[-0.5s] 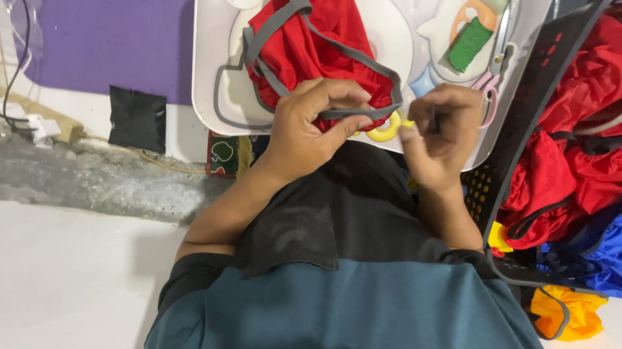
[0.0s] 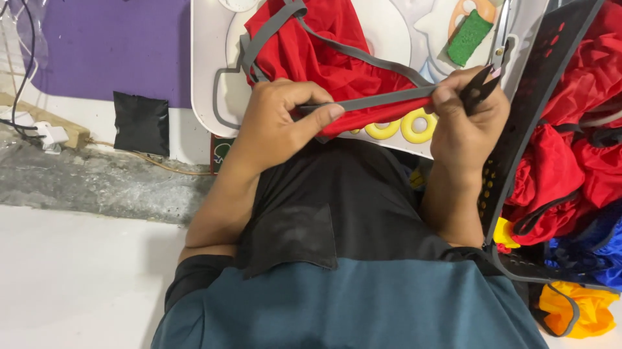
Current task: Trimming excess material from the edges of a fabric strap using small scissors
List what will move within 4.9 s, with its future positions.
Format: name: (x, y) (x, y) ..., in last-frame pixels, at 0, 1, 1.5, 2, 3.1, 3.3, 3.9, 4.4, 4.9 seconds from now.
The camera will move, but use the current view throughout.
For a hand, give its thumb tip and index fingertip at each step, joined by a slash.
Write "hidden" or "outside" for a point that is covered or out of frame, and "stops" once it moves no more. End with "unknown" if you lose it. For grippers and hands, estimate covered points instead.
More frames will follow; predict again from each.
red fabric piece with gray trim: (326, 62) (318, 58) (318, 60) (313, 58) (323, 69) (318, 67) (312, 54) stops
small black thread snips: (478, 88) (464, 99) (399, 152) (461, 113) (487, 57) (458, 68) (404, 101) (409, 94) (406, 96)
left hand: (342, 109)/(337, 115) (333, 104)/(342, 97) (309, 88)/(318, 97) (303, 87)/(310, 82) (312, 120)/(327, 114) (325, 118)/(338, 94) (344, 107)/(329, 102) (363, 115)/(354, 83) (350, 108)/(347, 101)
right hand: (437, 88)/(440, 91) (451, 80)/(433, 70) (388, 97)/(394, 101) (442, 82)/(444, 65) (453, 57)/(448, 67) (431, 59)/(434, 54) (373, 100)/(373, 99) (376, 100)/(374, 98) (370, 98)/(372, 93)

